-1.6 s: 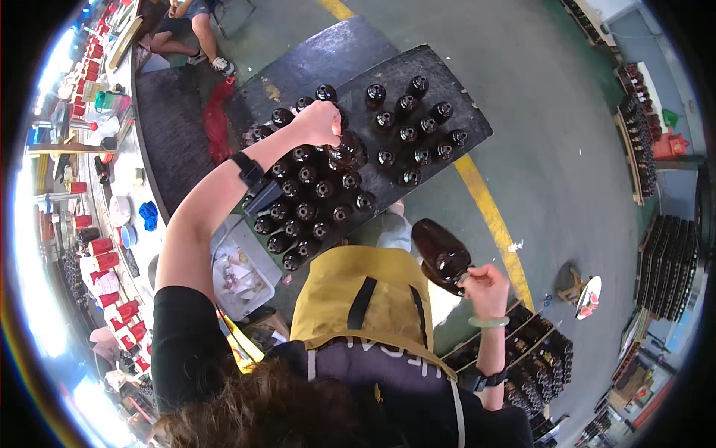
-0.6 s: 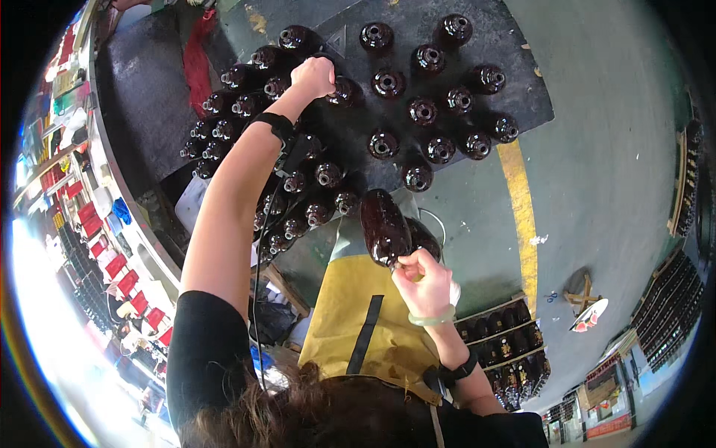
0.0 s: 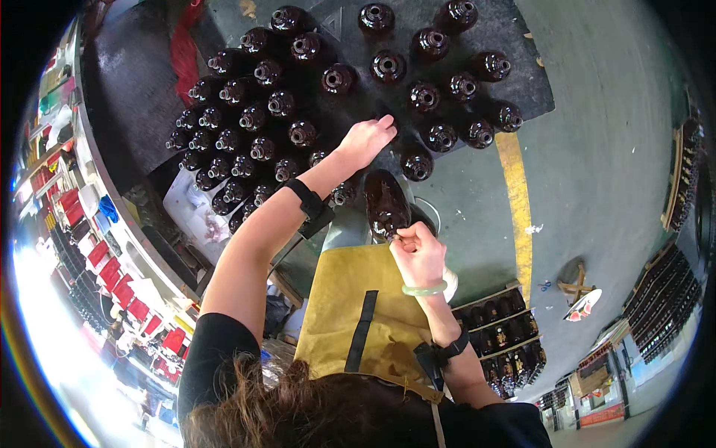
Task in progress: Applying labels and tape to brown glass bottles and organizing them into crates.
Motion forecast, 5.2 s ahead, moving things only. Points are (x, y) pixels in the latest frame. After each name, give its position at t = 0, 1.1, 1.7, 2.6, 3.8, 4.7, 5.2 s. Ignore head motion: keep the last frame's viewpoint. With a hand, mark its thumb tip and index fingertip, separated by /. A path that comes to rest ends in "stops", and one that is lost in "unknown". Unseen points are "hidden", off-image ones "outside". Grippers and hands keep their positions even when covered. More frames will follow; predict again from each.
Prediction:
brown glass bottle: (386, 205) (386, 178) (382, 173) (377, 180) stops
brown glass bottle: (418, 222) (364, 144) stops
brown glass bottle: (380, 130) (363, 111) (363, 111) (368, 109) (356, 113) stops
left hand: (381, 141)/(387, 136) (354, 174)/(364, 165) (362, 167)/(371, 158) (367, 120)/(369, 114) (321, 315)/(472, 316) (225, 303)/(326, 373) (331, 264)/(346, 276)
right hand: (396, 238)/(402, 235) (358, 172)/(366, 168) (367, 175)/(381, 166) (361, 183)/(368, 170) (412, 187)/(414, 173) stops

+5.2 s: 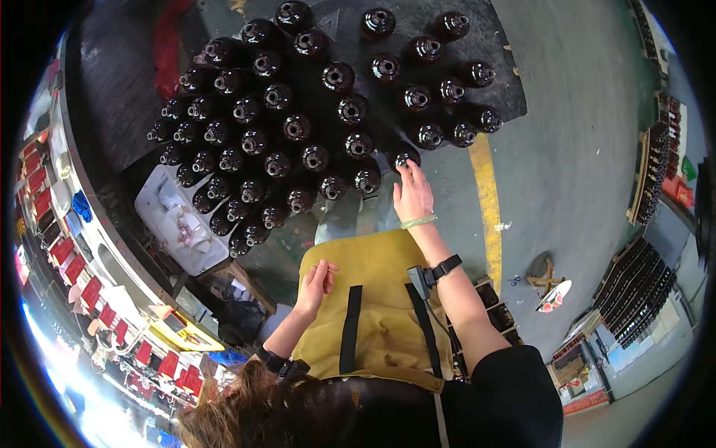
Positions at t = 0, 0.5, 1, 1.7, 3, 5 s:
brown glass bottle: (450, 26) (450, 26) (450, 26) (450, 26) (450, 26) (469, 21)
left hand: (322, 259)/(336, 271) (360, 264)/(367, 271) (365, 261)/(374, 270) (376, 256)/(383, 265) (393, 250)/(402, 257) (414, 199)/(416, 201)
right hand: (398, 186)/(400, 167) (407, 172)/(408, 157) (420, 154)/(423, 139) (478, 133)/(487, 120) (405, 120)/(405, 107) (497, 18)/(496, 9)

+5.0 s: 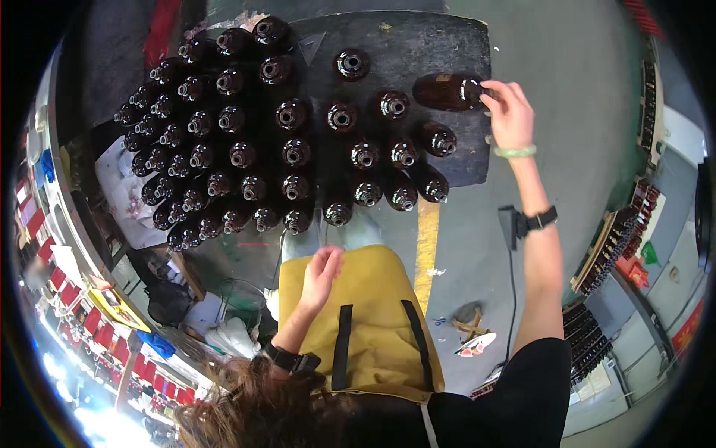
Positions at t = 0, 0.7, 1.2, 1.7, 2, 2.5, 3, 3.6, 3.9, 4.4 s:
brown glass bottle: (450, 93) (381, 209) (382, 230) (420, 222) (473, 218) (476, 232) (492, 147) (430, 93) stops
left hand: (336, 253)/(340, 252) (325, 201)/(365, 218) (324, 226)/(367, 261) (376, 231)/(425, 260) (427, 228)/(473, 243) (465, 264)/(445, 232) (453, 274)/(440, 260) (468, 231)/(449, 225) (468, 224)/(451, 220) (459, 226)/(441, 220)
right hand: (483, 97)/(486, 86) (449, 158)/(443, 174) (448, 171)/(434, 172) (468, 151)/(447, 159) (512, 146)/(490, 155) (525, 177)/(500, 175) (531, 130)/(537, 121) (441, 93)/(448, 81) (364, 34)/(368, 22) (333, 34)/(323, 22)

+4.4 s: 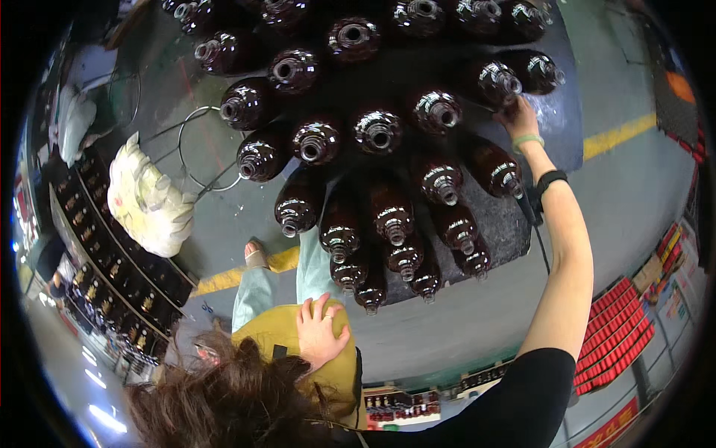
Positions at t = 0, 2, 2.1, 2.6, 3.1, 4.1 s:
left hand: (344, 329)/(337, 309) (336, 309)/(331, 305) (335, 325)/(333, 323) (326, 386)/(331, 380) stops
right hand: (496, 114)/(508, 101) (520, 340)/(528, 340) (471, 378)/(480, 376) (397, 416)/(406, 417) (391, 416)/(398, 418) (384, 413)/(389, 413)

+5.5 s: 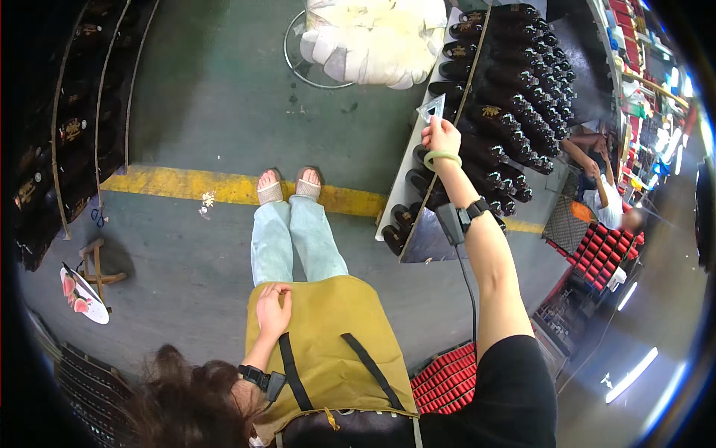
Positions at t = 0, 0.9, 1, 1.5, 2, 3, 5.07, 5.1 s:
clear plastic triangle ruler: (432, 110) (409, 170) (411, 177) (389, 201) (389, 224) (363, 252) outside hidden
left hand: (288, 292)/(286, 291) (296, 294)/(295, 293) (295, 294)/(295, 293) (290, 296)/(290, 294) (285, 298)/(285, 296) (273, 276)/(274, 275) (126, 166)/(147, 173) (127, 165)/(145, 174)
right hand: (431, 115)/(425, 120) (407, 172)/(402, 172) (407, 179)/(403, 178) (389, 205)/(384, 206) (390, 228)/(384, 228) (367, 262)/(364, 263) outside unknown

